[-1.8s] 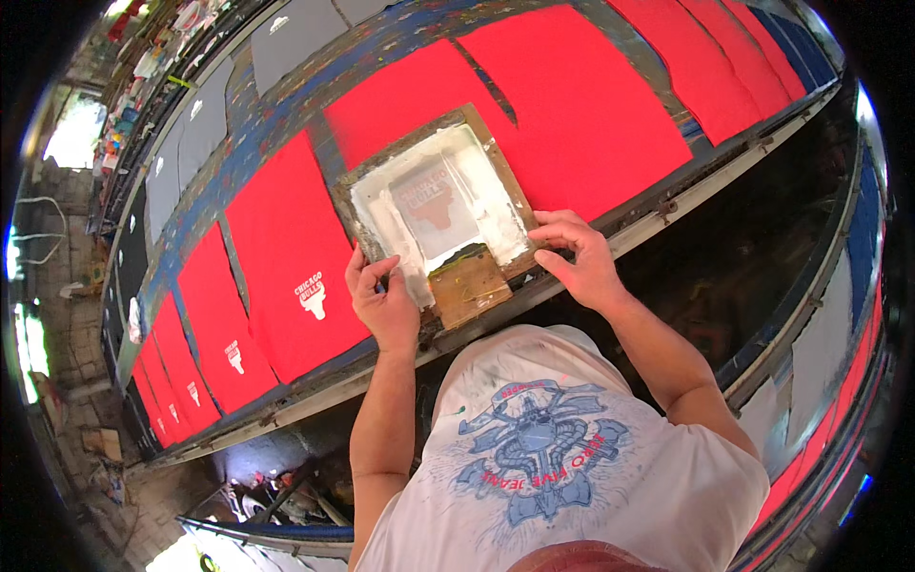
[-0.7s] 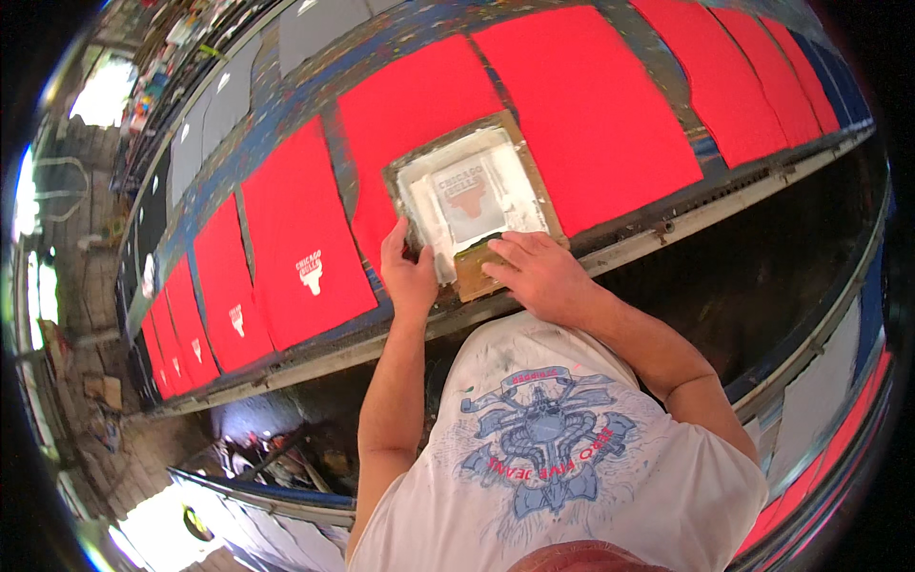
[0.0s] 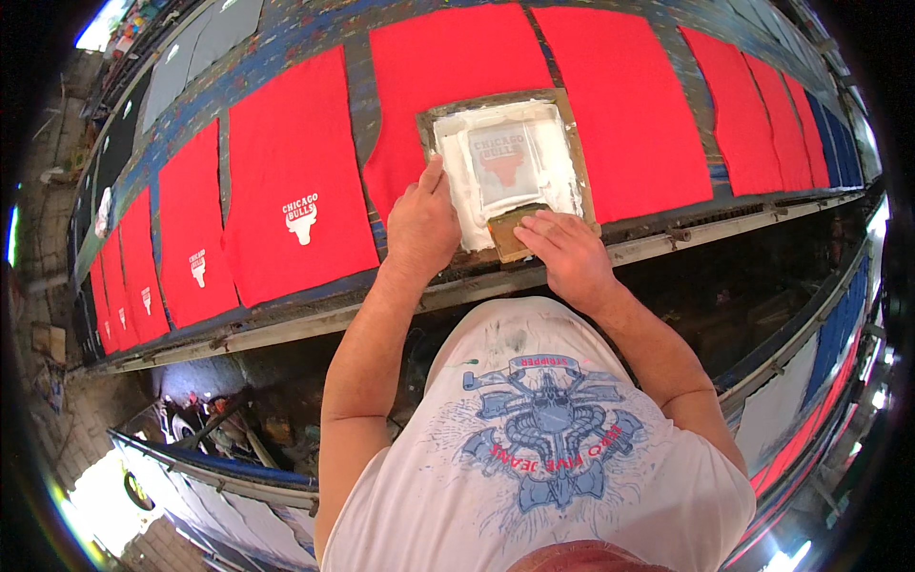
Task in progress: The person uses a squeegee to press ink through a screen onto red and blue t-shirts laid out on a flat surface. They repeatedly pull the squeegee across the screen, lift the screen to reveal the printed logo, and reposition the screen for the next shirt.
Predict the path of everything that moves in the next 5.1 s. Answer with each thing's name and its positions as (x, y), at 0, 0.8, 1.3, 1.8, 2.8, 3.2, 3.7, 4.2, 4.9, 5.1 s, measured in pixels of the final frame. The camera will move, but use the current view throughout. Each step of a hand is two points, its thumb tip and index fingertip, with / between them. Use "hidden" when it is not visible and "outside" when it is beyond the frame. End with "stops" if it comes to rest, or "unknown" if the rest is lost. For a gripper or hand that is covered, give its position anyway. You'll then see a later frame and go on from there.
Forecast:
wooden screen printing frame: (506, 172) (503, 174) (503, 167) (504, 165) (529, 162) stops
wooden squeegee: (515, 235) (493, 142) (518, 203) (512, 180) (534, 214) (544, 231) stops
red fabric piece: (626, 112) (626, 112) (626, 112) (626, 112) (618, 111) (630, 96) (648, 75) (686, 68) outside (655, 41)
left hand: (443, 207)/(442, 175) (445, 201)/(442, 174) (446, 197)/(443, 176) (450, 193)/(446, 180) (564, 199)/(565, 183) (606, 216)/(603, 190) (603, 157)/(614, 126) (654, 110)/(650, 90) outside (565, 40)/(567, 32)
right hand: (543, 249)/(522, 227) (526, 150)/(497, 135) (552, 200)/(523, 189) (545, 195)/(515, 179) (695, 193)/(704, 194) (697, 155)/(695, 166) (736, 96)/(732, 100) (786, 100)/(781, 101) (760, 9)/(762, 21) (725, 66)/(727, 69)

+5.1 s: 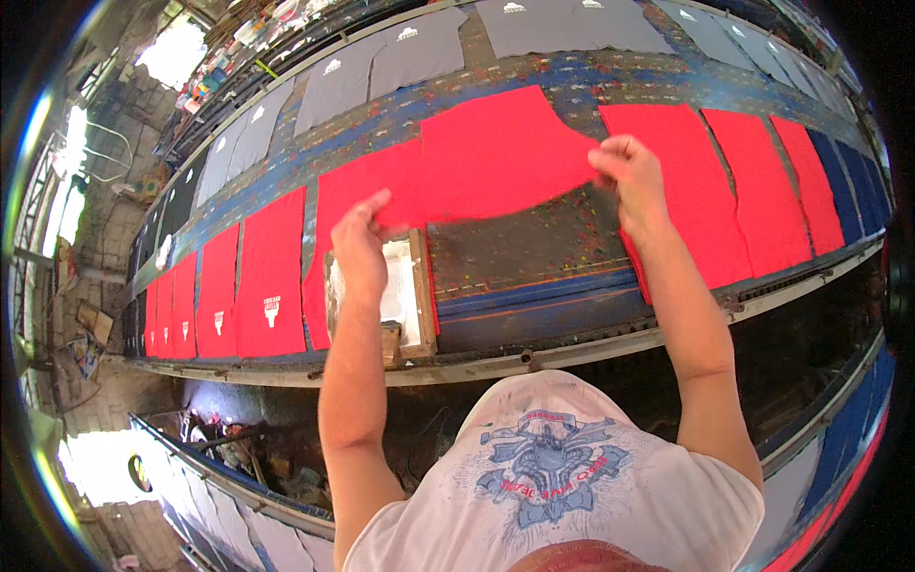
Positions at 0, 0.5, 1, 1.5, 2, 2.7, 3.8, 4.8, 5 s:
wooden screen printing frame: (397, 296) (397, 296) (397, 296) (397, 296) (397, 296) (397, 296) (384, 298) (384, 277) (390, 281)
red fabric piece: (493, 157) (506, 215) (509, 226) (509, 231) (512, 216) (499, 216) (388, 193) stops
left hand: (365, 203)/(381, 189) (431, 308)/(430, 298) (434, 319)/(432, 309) (436, 322)/(435, 320) (505, 292)/(495, 257) (585, 217)/(560, 182) (350, 316)/(341, 293) (346, 315)/(337, 300) (358, 311)/(349, 297)
right hand: (592, 151)/(597, 153) (590, 280)/(588, 275) (595, 292)/(592, 284) (600, 294)/(599, 288) (594, 296)/(597, 293) (707, 526)/(700, 520) (453, 357)/(447, 327) (462, 349)/(457, 330) (465, 352)/(461, 332)

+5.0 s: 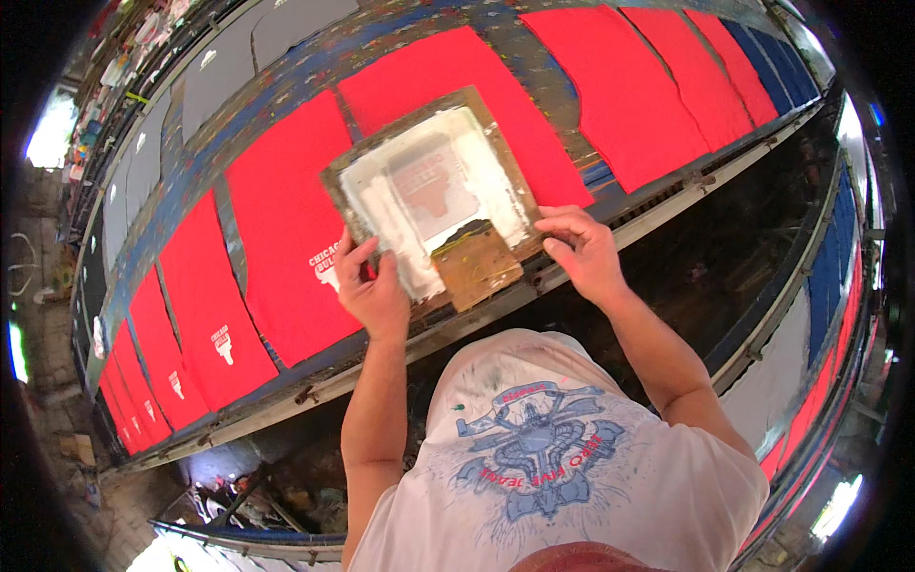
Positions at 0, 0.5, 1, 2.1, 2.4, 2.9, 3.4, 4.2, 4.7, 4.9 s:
wooden screen printing frame: (433, 197) (440, 180) (449, 181) (452, 176) (449, 174) (451, 183) (449, 183) (449, 194) (448, 188) (446, 184)
wooden squeegee: (476, 265) (476, 265) (476, 265) (458, 239) (447, 184) (439, 172) (455, 208) (444, 203) (469, 246) (475, 245)
left hand: (388, 253)/(374, 240) (376, 238)/(365, 224) (393, 229)/(381, 216) (401, 221)/(399, 204) (400, 222)/(397, 208) (394, 226)/(393, 216) (390, 232)/(388, 218) (391, 239)/(388, 226) (388, 236)/(385, 216) (385, 236)/(383, 213)
right hand: (546, 245)/(537, 225) (540, 235)/(535, 219) (540, 221)/(534, 200) (493, 252)/(461, 232) (479, 197)/(450, 181) (473, 168)/(447, 161) (480, 218)/(455, 212) (478, 206)/(448, 201) (502, 261)/(474, 246) (504, 270)/(489, 246)

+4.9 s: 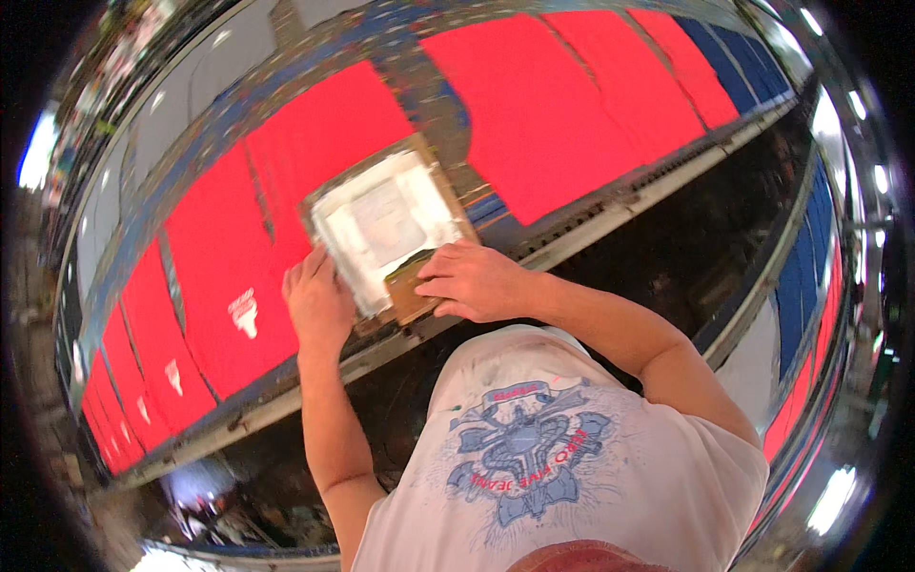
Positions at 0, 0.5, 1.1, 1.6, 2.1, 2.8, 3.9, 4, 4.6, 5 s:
red fabric piece: (529, 112) (533, 111) (532, 85) outside (520, 59) (520, 111) (519, 117) (521, 115) (518, 107) (515, 106)
left hand: (334, 279)/(330, 257) (511, 252)/(516, 241) (498, 164)/(500, 151) outside (459, 135)/(452, 129) (482, 223)/(478, 220) (485, 227)/(471, 202) (504, 205)/(492, 166) (547, 156)/(520, 120) (510, 153)/(483, 127)
right hand: (444, 310)/(427, 287) (626, 167)/(631, 165) (603, 168)/(599, 141) outside (623, 85)/(602, 55) (610, 150)/(600, 142) (606, 159)/(606, 157) (605, 160)/(605, 157) (610, 152)/(609, 144) (583, 157)/(577, 140)

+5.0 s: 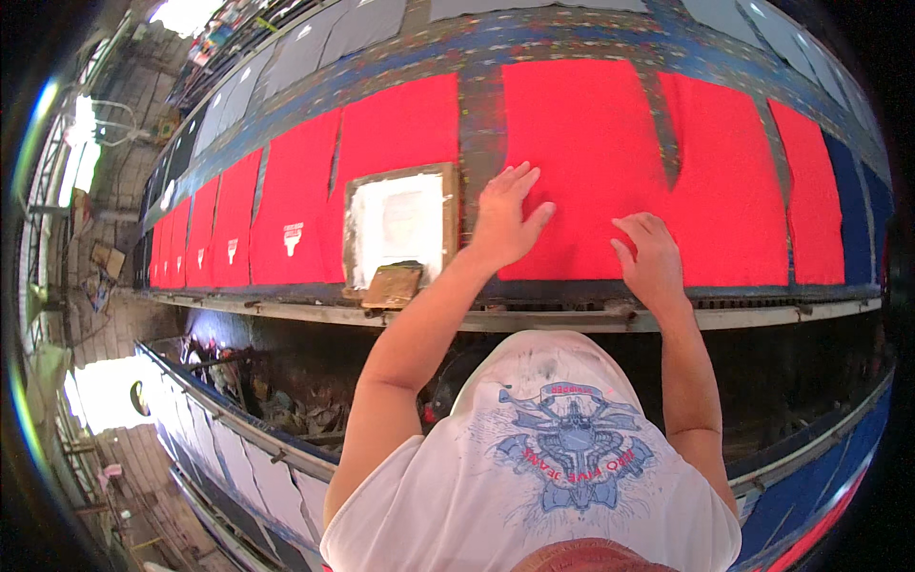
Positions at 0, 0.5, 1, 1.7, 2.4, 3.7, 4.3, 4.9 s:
wooden screen printing frame: (399, 232) (406, 237) (403, 237) (409, 201) (396, 204) (389, 193) (393, 192) (397, 196)
wooden squeegee: (392, 286) (392, 286) (392, 286) (392, 286) (392, 286) (387, 236) (397, 233) (380, 157)
left hand: (544, 208)/(530, 172) (367, 249)/(357, 228) (374, 256)/(366, 239) (354, 238)/(342, 223) (378, 225)/(367, 210) (374, 211)/(365, 187) (381, 209)/(378, 190) (369, 208)/(369, 191)
right hand: (616, 243)/(617, 223) (446, 204)/(440, 178) (388, 159)/(424, 164) (478, 272)/(480, 245) (456, 282)/(464, 255) (404, 250)/(394, 232) (422, 257)/(398, 232) (403, 165)/(386, 151)

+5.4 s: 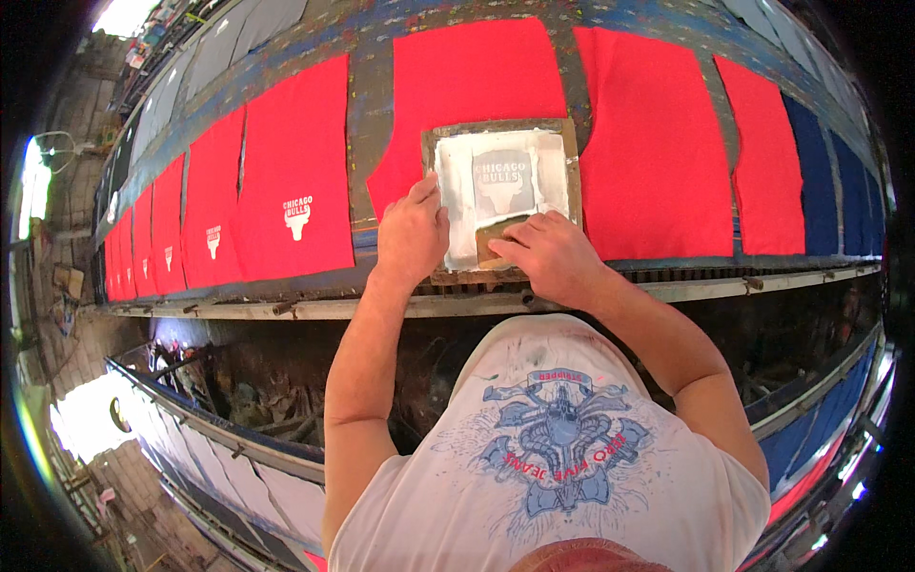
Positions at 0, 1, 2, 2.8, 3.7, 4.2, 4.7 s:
wooden squeegee: (499, 243) (495, 237) (477, 269) stops
red fabric piece: (655, 146) (655, 146) (637, 155) (651, 104) (659, 133) (650, 155) (645, 154)
left hand: (440, 214)/(437, 197) (450, 220)/(441, 201) (581, 257)/(590, 244) (574, 174)/(591, 145) (583, 212)/(581, 201) (575, 244)/(573, 227) (574, 247)/(569, 221)
right hand: (525, 257)/(499, 242) (519, 255)/(494, 237) (709, 248)/(720, 249) (734, 132)/(730, 116) (723, 205)/(719, 199) (711, 237)/(709, 231) (699, 245)/(700, 241)

